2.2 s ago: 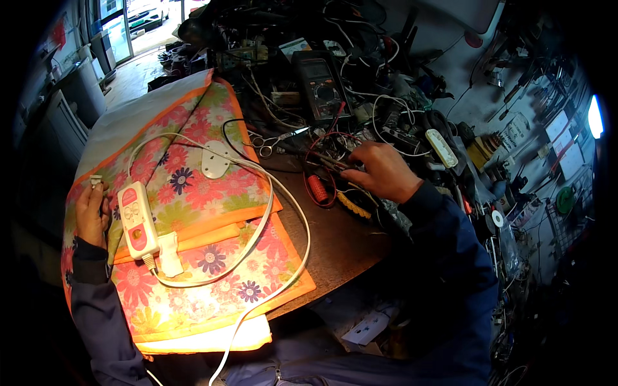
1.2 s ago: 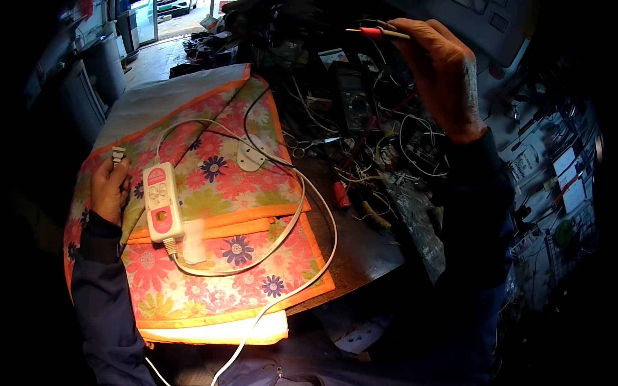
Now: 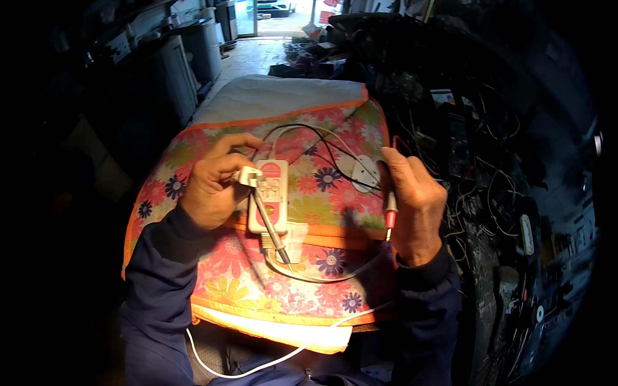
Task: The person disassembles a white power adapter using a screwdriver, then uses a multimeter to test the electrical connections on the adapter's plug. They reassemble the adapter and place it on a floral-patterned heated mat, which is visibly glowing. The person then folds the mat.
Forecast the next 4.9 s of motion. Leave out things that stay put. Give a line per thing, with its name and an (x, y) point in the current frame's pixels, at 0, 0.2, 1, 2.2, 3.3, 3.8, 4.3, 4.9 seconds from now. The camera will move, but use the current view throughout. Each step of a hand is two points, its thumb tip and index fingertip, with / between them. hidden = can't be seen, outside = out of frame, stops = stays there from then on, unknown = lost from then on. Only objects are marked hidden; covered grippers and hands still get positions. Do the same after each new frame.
white power plug with cord: (249, 177) (238, 185) (259, 178) (279, 178) (243, 138) (266, 179) (265, 199) (296, 213)
red multimeter probe: (391, 205) (311, 197) (277, 177) (291, 156) (368, 182) (360, 195) (350, 196) (344, 201)
black multimeter probe: (269, 227) (240, 258) (271, 240) (298, 242) (369, 189) (379, 207) (372, 207) (351, 220)
red-handled screwdriver: (428, 232) (428, 232) (421, 229) (493, 270) stops
left hand: (255, 186)/(256, 180) (255, 196)/(255, 193) (269, 200)/(270, 193) (275, 202)/(285, 196) (238, 160)/(250, 142) (257, 193)/(274, 171) (276, 213)/(276, 182) (290, 228)/(297, 200)
right hand: (376, 175)/(377, 151) (322, 210)/(318, 177) (416, 235)/(428, 235) (404, 269)/(412, 256) (360, 188)/(362, 186) (341, 201)/(343, 208) (334, 198)/(332, 200) (339, 199)/(326, 195)

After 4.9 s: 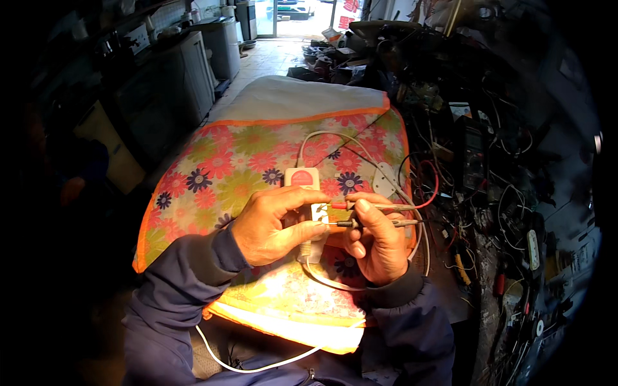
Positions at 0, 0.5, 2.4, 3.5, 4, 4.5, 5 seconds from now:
white power plug with cord: (319, 214) (308, 227) (262, 190) (260, 196) stops
white and pink blanket controller: (302, 188) (302, 188) (297, 208) (301, 213) (303, 210) (295, 217) (297, 215)
red multimeter probe: (367, 206) (362, 216) (300, 172) (300, 179) (300, 176) (301, 181) (297, 177)
black multimeter probe: (372, 224) (356, 231) (295, 191) (297, 200) (297, 196) (301, 202) (297, 196)
left hand: (312, 228)/(320, 202) (310, 236)/(311, 214) (249, 177)/(255, 169) (246, 183)/(252, 176) stops
right hand: (362, 203)/(349, 198) (348, 206)/(330, 214) (285, 219)/(275, 194) (285, 235)/(268, 200) (282, 221)/(276, 177) (280, 229)/(282, 176) (281, 221)/(275, 188)

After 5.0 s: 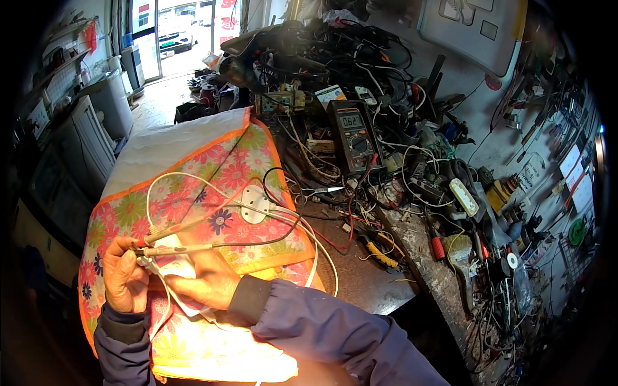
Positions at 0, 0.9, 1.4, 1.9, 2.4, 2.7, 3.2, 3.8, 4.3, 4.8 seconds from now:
white and pink blanket controller: (177, 270) (170, 270) (173, 275) (168, 280) (183, 270) (179, 275) (177, 271) (178, 274) (182, 274) (176, 271)
red multimeter probe: (170, 232) (155, 221) (158, 223) (153, 227) (163, 222) (165, 222) (165, 220) (168, 222) (173, 224) (163, 220)
black multimeter probe: (177, 250) (161, 239) (164, 241) (161, 245) (178, 233) (173, 240) (170, 238) (173, 241) (175, 245) (169, 239)
left hand: (129, 253)/(134, 242) (116, 247)/(123, 236) (118, 247)/(123, 236) (121, 249)/(128, 239) (134, 241)/(140, 231) (125, 248)/(130, 238) (126, 245)/(131, 235) (128, 247)/(133, 239) (131, 247)/(136, 239) (125, 248)/(129, 237)
right hand: (170, 278)/(157, 248) (177, 282)/(164, 227) (181, 282)/(163, 225) (183, 282)/(172, 248) (194, 275)/(177, 220) (189, 283)/(170, 230) (187, 279)/(170, 220) (184, 274)/(163, 232) (181, 271)/(158, 246) (175, 268)/(177, 264)

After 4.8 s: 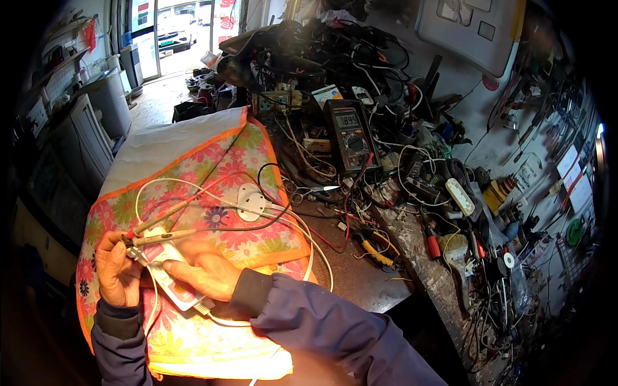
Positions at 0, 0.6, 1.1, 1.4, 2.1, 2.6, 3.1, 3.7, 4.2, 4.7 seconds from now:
red multimeter probe: (157, 218) (158, 223) (161, 224) (162, 226) (162, 223) (162, 221) (165, 225) (166, 228) stops
black multimeter probe: (163, 237) (164, 244) (167, 247) (167, 248) (168, 245) (169, 242) (171, 247) (172, 249) stops
right hand: (170, 266)/(172, 263) (162, 264)/(156, 265) (161, 259)/(156, 269) (167, 270)/(159, 275) (165, 281)/(149, 248) (168, 282)/(152, 254) (163, 274)/(151, 260) (165, 270)/(157, 265) stops

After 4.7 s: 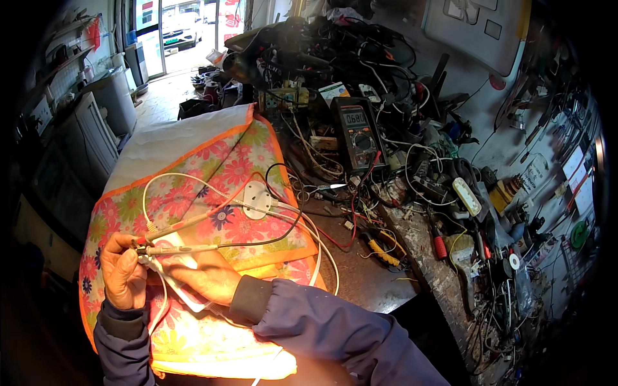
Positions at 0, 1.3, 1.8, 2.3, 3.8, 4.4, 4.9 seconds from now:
white power plug with cord: (144, 259) (130, 233) (153, 263) (192, 346) (222, 333) (138, 349) (108, 350)
white and pink blanket controller: (179, 269) (190, 260) (194, 263) stops
red multimeter probe: (172, 229) (150, 207) (165, 233) (298, 236) hidden hidden hidden
black multimeter probe: (180, 250) (159, 212) (203, 250) (295, 254) hidden hidden hidden
left hand: (130, 252)/(133, 240) (115, 225)/(122, 215) (173, 277)/(174, 251) (207, 350)/(200, 330) (232, 338)/(230, 321) (149, 353)/(135, 333) (115, 349)/(115, 340)
right hand: (168, 271)/(158, 263) (194, 230)/(193, 219) (217, 219)/(221, 212) (323, 177)/(314, 195) (451, 184)/(454, 160) (295, 196)/(305, 194) (306, 180)/(312, 181)

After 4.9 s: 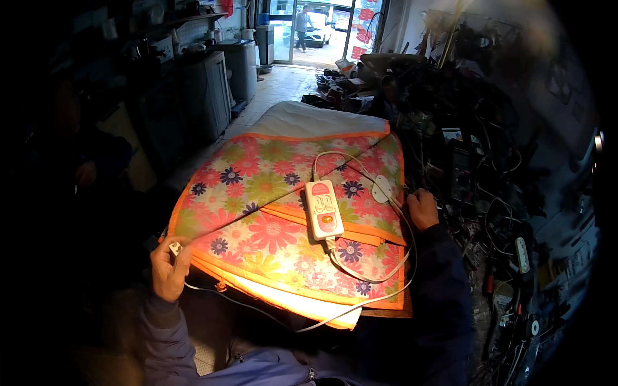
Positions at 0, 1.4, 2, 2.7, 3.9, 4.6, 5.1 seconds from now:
white and pink blanket controller: (323, 209) (324, 203) (442, 201) (344, 227) hidden hidden hidden
left hand: (187, 249)/(189, 244) (194, 204)/(192, 195) (186, 218)/(192, 211) (199, 238)/(209, 210) (277, 341)/(273, 319) (313, 344)/(319, 359) (355, 353)/(373, 312)
right hand: (411, 193)/(414, 196) (327, 224)/(345, 192) (438, 220)/(451, 199) (338, 254)/(356, 226) (343, 273)/(352, 256) (297, 355)/(303, 336) (336, 357)/(322, 355)

